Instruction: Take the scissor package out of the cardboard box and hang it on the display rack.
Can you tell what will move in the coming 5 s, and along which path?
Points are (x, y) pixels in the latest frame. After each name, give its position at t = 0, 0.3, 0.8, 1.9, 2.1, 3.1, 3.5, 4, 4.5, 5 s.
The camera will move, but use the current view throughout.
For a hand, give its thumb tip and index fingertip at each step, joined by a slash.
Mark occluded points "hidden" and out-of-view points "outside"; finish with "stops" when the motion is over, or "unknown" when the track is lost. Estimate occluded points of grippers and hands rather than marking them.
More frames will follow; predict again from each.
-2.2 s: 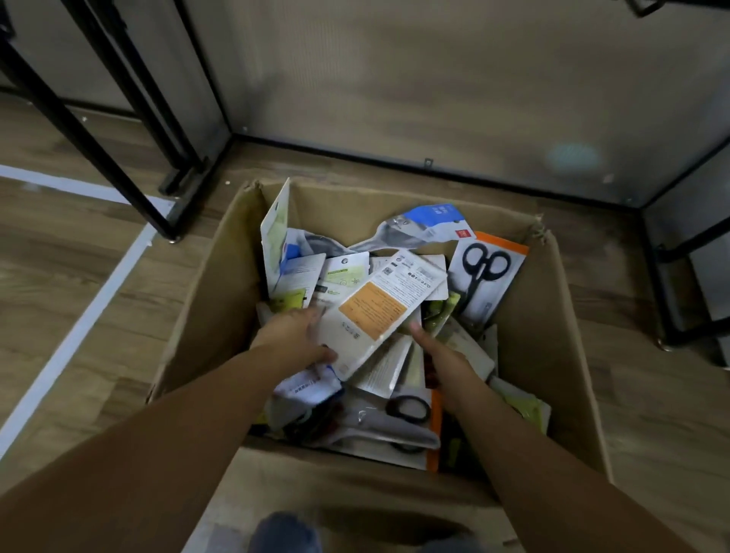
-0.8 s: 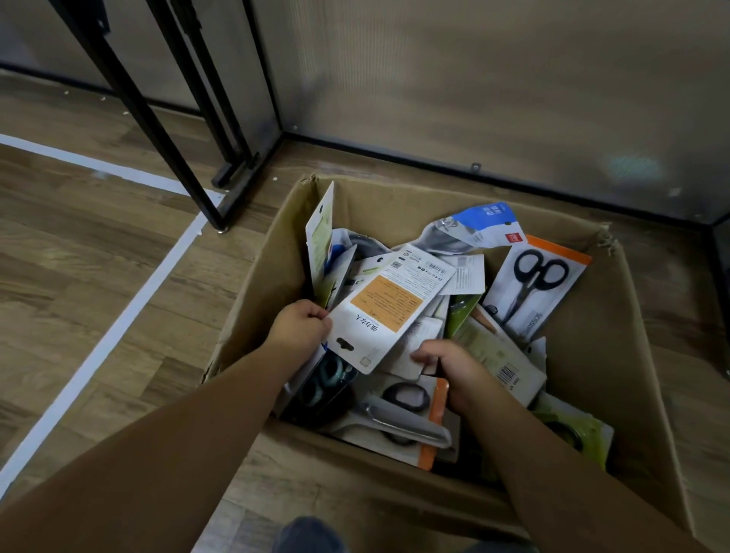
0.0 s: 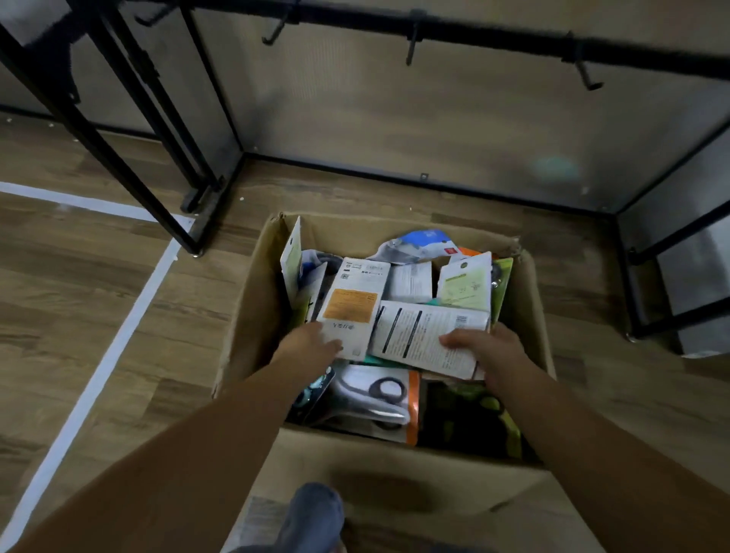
white and orange scissors package: (424, 339) (466, 278) hidden hidden hidden hidden hidden hidden hidden hidden
teal scissors package: (382, 360) (405, 271) hidden hidden hidden hidden hidden hidden hidden hidden
green scissors package: (465, 285) (605, 168) hidden hidden hidden hidden hidden hidden hidden hidden
green scissors package: (502, 285) (690, 158) hidden hidden hidden hidden hidden hidden hidden hidden
white package with orange label: (351, 306) (336, 280) (336, 280) (336, 280) (336, 280) (336, 280) (336, 280) (336, 280) (336, 280) hidden
left hand: (338, 337)/(324, 327) (397, 294)/(376, 308) unknown
right hand: (437, 342)/(451, 326) (529, 262)/(547, 249) unknown

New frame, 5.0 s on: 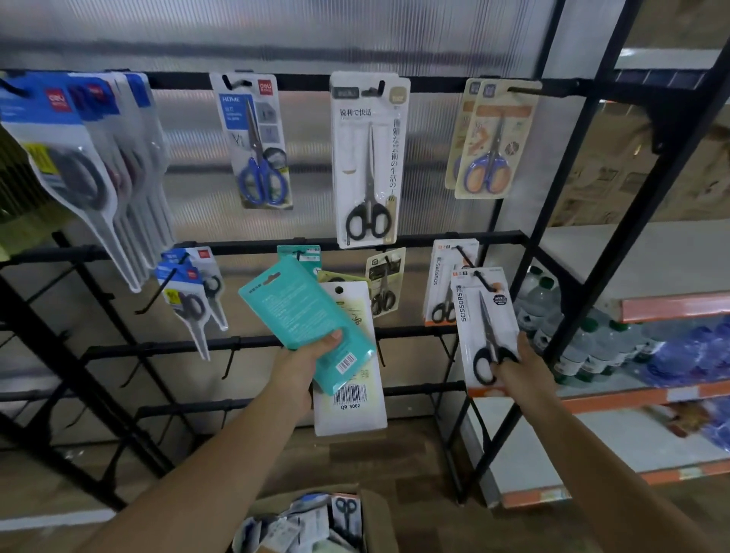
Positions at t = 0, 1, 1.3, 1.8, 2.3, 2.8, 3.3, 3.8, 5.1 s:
white and orange scissors package: (485, 331) (452, 287) stops
teal scissors package: (306, 323) (248, 333) (220, 342) (167, 367) (222, 330) (206, 328) (138, 346) outside outside
green scissors package: (348, 371) (304, 361) (273, 364) (239, 359) (271, 341) (318, 299) (126, 337) outside outside
green scissors package: (339, 277) (291, 406) (264, 406) (219, 404) (283, 268) (264, 310) (204, 268) outside outside
left hand: (345, 335)/(331, 329) (276, 331)/(285, 312) (242, 332)/(258, 315) (171, 361)/(230, 325) (248, 329)/(259, 302) (244, 330)/(237, 312) (202, 350)/(207, 324) outside outside
right hand: (501, 364)/(521, 329) (355, 368)/(351, 356) (343, 365)/(336, 363) (316, 367)/(309, 368) (332, 352)/(328, 351) (378, 322)/(375, 324) (228, 373)/(233, 310) outside (15, 425)/(65, 341)

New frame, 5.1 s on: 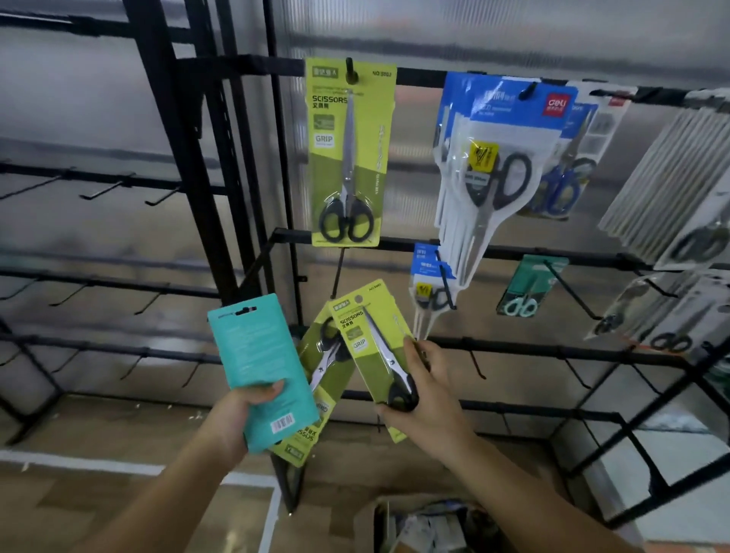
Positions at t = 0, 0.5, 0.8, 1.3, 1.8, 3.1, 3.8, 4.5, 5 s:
teal scissors package: (262, 371) (184, 374) (189, 365) (230, 381) (201, 368) (260, 347) (313, 344) (486, 377) (604, 369)
green scissors package: (379, 356) (327, 353) (333, 307) (302, 286) (302, 286) (302, 286) hidden hidden hidden
green scissors package: (319, 382) (259, 370) (265, 361) (301, 393) (350, 351) (348, 276) stops
left hand: (287, 393)/(289, 371) (213, 393)/(214, 371) (217, 383)/(222, 363) (252, 405)/(260, 382) (235, 381)/(228, 364) (278, 371)/(271, 349) (268, 302)/(342, 309) (462, 365)/(461, 345) (593, 383)/(589, 379)
right hand: (374, 401)/(407, 327) (319, 399)/(363, 331) (318, 333)/(363, 289) (320, 351)/(332, 328) (382, 380)/(384, 356) (324, 343)/(306, 350) (317, 365)/(298, 341) (488, 400)/(522, 341) (614, 375)/(627, 340)

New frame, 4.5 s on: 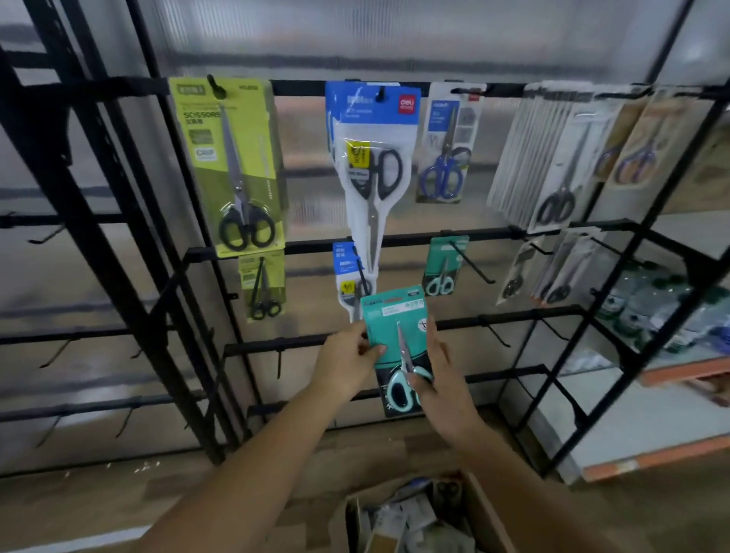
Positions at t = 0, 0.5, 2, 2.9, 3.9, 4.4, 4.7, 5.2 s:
teal scissors package: (401, 350) (502, 324) hidden hidden hidden hidden hidden hidden
white scissors package: hidden hidden hidden hidden (447, 473) (516, 271) (536, 189) (601, 226)
white scissors package: hidden hidden hidden hidden (456, 479) (486, 288) (523, 202) (555, 236)
white scissors package: hidden hidden hidden hidden hidden (461, 304) (485, 225) (550, 243)
green scissors package: hidden hidden (453, 532) (447, 546) (483, 519) (526, 353) (550, 291) (517, 247)
left hand: (380, 344)/(378, 327) (493, 337)/(491, 335) (390, 548)/(383, 546) outside/(376, 532) outside/(416, 552) (490, 365)/(490, 360) (513, 267)/(531, 271) (512, 227)/(565, 233)
right hand: (407, 370)/(425, 312) (511, 327)/(517, 296) (489, 542)/(490, 550) (440, 552)/(437, 544) (483, 529)/(489, 512) (526, 368)/(518, 349) (548, 285)/(558, 255) (575, 234)/(560, 233)

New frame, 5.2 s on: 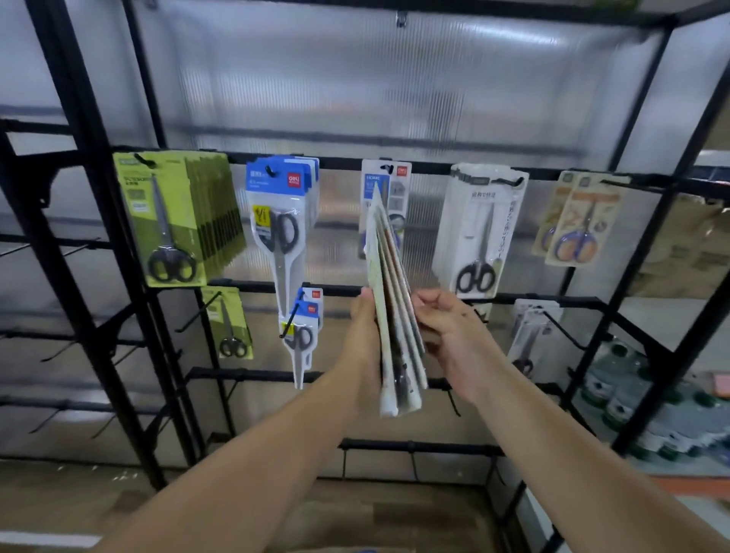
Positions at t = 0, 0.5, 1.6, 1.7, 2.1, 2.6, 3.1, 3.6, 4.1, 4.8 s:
white scissors package: (407, 296) (396, 285) (499, 242) (537, 243) (533, 246) (513, 236) hidden hidden hidden hidden
white scissors package: (399, 302) (382, 307) (453, 293) (459, 288) (479, 261) (488, 254) (634, 223) (604, 233) (547, 224) (547, 224)
white scissors package: (394, 308) (369, 326) (368, 306) (360, 302) (370, 289) (376, 297) (385, 290) (394, 276) (395, 271) (515, 260)
green scissors package: (382, 308) (358, 342) (364, 280) (355, 269) (367, 255) (365, 258) (352, 265) (354, 250) (353, 248) (416, 279)
left hand: (373, 289)/(417, 301) (369, 298)/(416, 305) (430, 365)/(415, 322) (428, 359)/(410, 316) (446, 335)/(418, 297) (450, 319)/(423, 284) (433, 320)/(412, 290) (432, 304)/(411, 271) (431, 295)/(410, 269) (426, 306)/(429, 284)
right hand: (404, 302)/(393, 300) (388, 320)/(377, 306) (469, 289)/(488, 282) (510, 279)/(545, 264) (527, 261)/(559, 225) (457, 297)/(462, 308) (527, 289)/(539, 277) (547, 274)/(560, 244) (488, 281)/(485, 277) (539, 299)/(574, 265)

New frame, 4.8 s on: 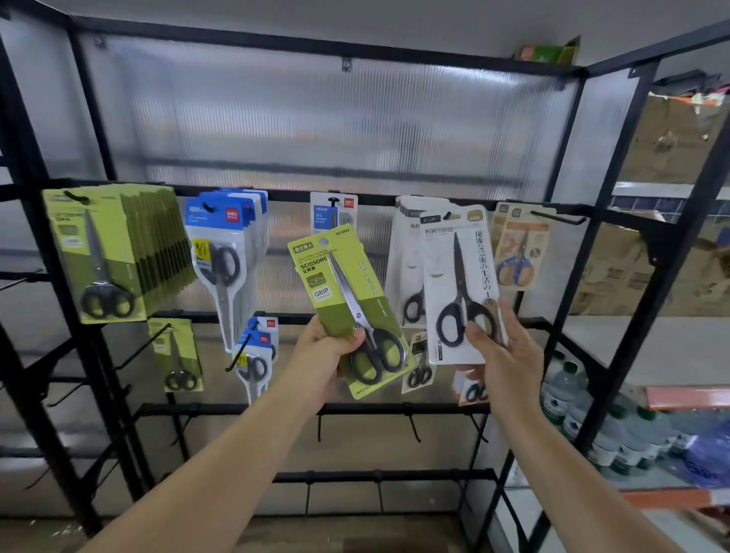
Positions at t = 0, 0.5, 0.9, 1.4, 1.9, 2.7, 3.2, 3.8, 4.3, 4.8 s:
white scissors package: (462, 285) (440, 280) (436, 271) (436, 271) hidden hidden hidden hidden hidden hidden
green scissors package: (350, 310) (343, 313) (311, 376) (89, 429) (94, 413) (141, 387) (154, 362) hidden hidden hidden
left hand: (361, 337)/(363, 315) (355, 338)/(355, 314) (314, 399)/(313, 381) (76, 417)/(87, 432) (91, 404)/(91, 423) (129, 376)/(135, 391) (165, 453)/(166, 454) outside outside outside
right hand: (466, 327)/(498, 294) (453, 329)/(460, 303) (330, 428)/(333, 407) (147, 441)/(155, 421) (162, 420)/(165, 424) (199, 424)/(204, 423) (246, 484)/(250, 485) outside outside outside

